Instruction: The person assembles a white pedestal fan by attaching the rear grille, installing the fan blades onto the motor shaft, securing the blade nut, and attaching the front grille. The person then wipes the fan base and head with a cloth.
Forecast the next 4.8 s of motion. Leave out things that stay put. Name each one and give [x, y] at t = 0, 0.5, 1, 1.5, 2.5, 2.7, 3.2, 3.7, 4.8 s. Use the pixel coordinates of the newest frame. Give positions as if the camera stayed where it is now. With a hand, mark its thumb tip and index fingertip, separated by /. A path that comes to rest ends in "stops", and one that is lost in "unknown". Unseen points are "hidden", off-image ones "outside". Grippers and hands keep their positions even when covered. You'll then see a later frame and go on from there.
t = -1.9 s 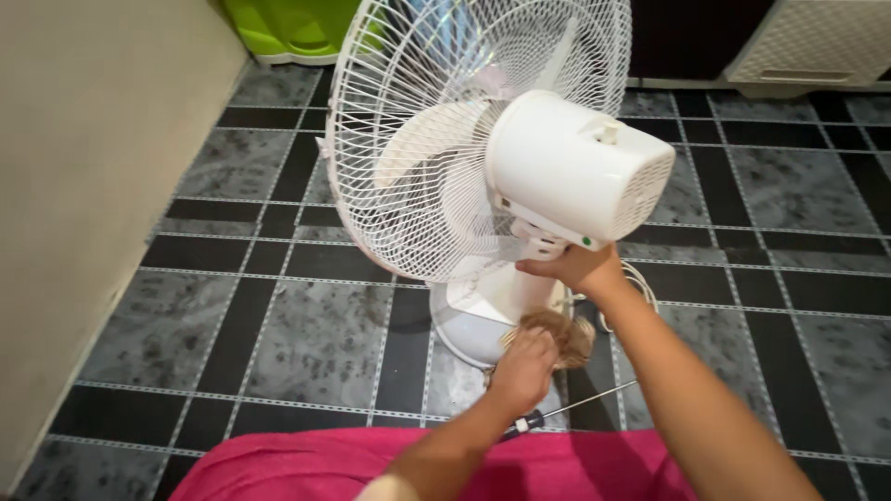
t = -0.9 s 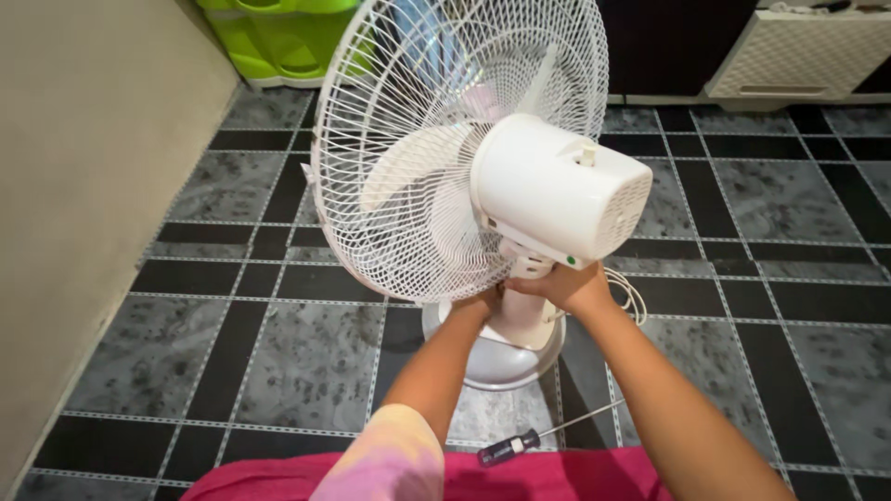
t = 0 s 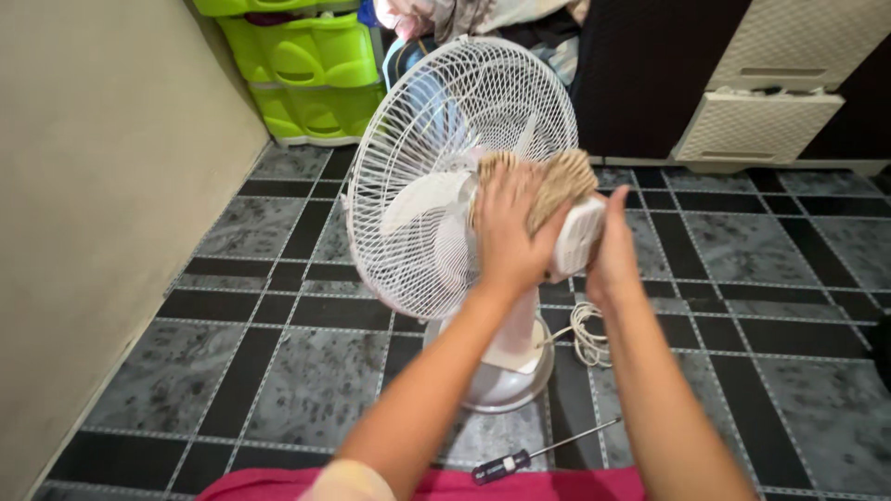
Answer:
white electric fan: [487, 234] [484, 227] [483, 226] [487, 232] [477, 237] [476, 231] [472, 231] [474, 237] [561, 230]
brown striped cloth: [546, 184] [531, 170] [579, 202] [513, 327] [471, 233] [507, 321] [432, 380] stops
left hand: [559, 218]/[538, 178] [527, 183]/[522, 166] [607, 235]/[600, 216] [488, 342]/[506, 296] [484, 244]/[472, 203] [501, 334]/[494, 295] [424, 317]/[419, 316] [360, 220]/[402, 218] [616, 310]/[533, 283]
right hand: [626, 192]/[576, 191] [558, 216]/[561, 188] [540, 262]/[555, 236] [588, 247]/[575, 216] [545, 233]/[568, 192] [536, 235]/[571, 188] [517, 252]/[574, 205] [545, 267]/[572, 202] [657, 183]/[665, 156]

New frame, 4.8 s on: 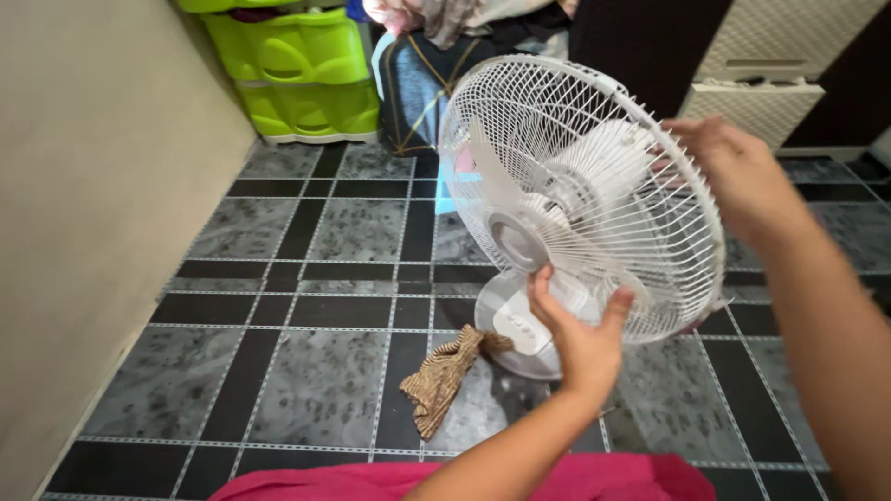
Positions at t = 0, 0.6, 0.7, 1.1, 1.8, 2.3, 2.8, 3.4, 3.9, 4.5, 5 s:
white electric fan: [571, 216] [619, 212] [624, 211] [649, 210] [637, 203] [625, 197] [627, 200] [645, 190] [635, 179] [622, 191] [620, 169]
left hand: [629, 291]/[545, 269] [678, 320]/[631, 276] [646, 308]/[607, 274] [597, 286]/[561, 270] [590, 279]/[562, 248] [601, 284]/[575, 228] [537, 234]/[480, 208] [556, 214]/[495, 191] [544, 145]/[494, 112] [551, 181]/[473, 139] [552, 125]/[484, 87]
right hand: [666, 167]/[671, 140] [765, 216]/[793, 119] [779, 211]/[805, 115] [826, 184]/[858, 93] [788, 206]/[846, 138] [653, 287]/[708, 219] [661, 273]/[729, 208] [753, 202]/[873, 133] [741, 198]/[848, 166] [729, 215]/[783, 176] [734, 173]/[774, 146]

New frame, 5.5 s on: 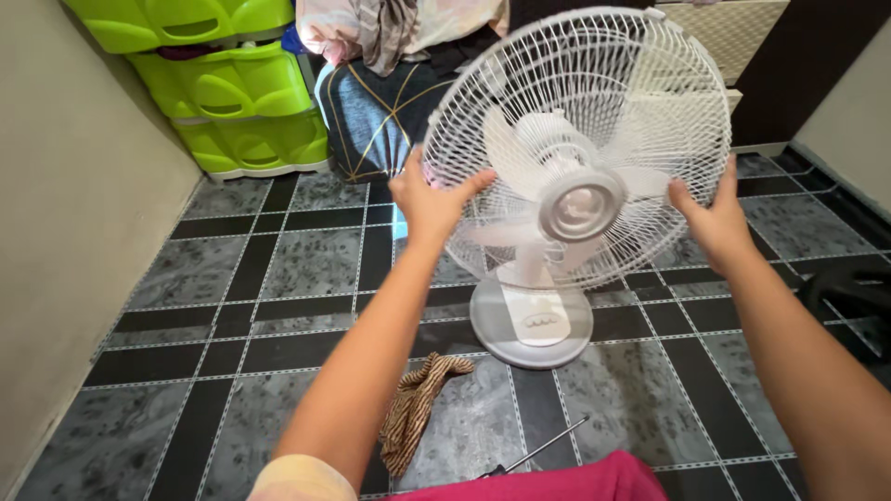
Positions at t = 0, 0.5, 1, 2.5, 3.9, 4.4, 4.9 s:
white electric fan: [564, 188] [567, 215] [565, 209] [551, 222] [523, 248] [515, 251] [508, 250]
left hand: [491, 179]/[421, 148] [497, 251]/[417, 195] [489, 240]/[425, 190] [463, 230]/[409, 152] [432, 275]/[388, 216] [427, 281]/[374, 212] [434, 287]/[377, 230]
right hand: [672, 187]/[728, 153] [655, 247]/[678, 236] [527, 293]/[536, 272] [482, 364]/[526, 316] [674, 296]/[678, 277] [653, 296]/[670, 280] [618, 315]/[645, 308]

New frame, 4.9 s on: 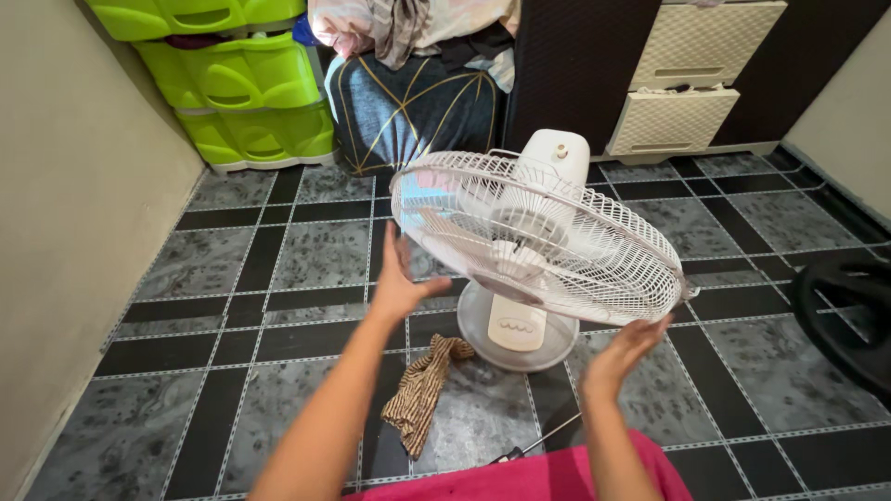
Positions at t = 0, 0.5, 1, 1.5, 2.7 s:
white electric fan: [529, 253] [532, 268] [536, 241] [530, 216] [555, 201]
left hand: [451, 288]/[393, 227] [498, 400]/[516, 369] [510, 361]/[525, 331] [518, 351]/[524, 315] [458, 329]/[498, 305]
right hand: [640, 323]/[666, 316] [553, 350]/[551, 354] [530, 340]/[566, 314] [527, 336]/[552, 305] [613, 339]/[569, 305]

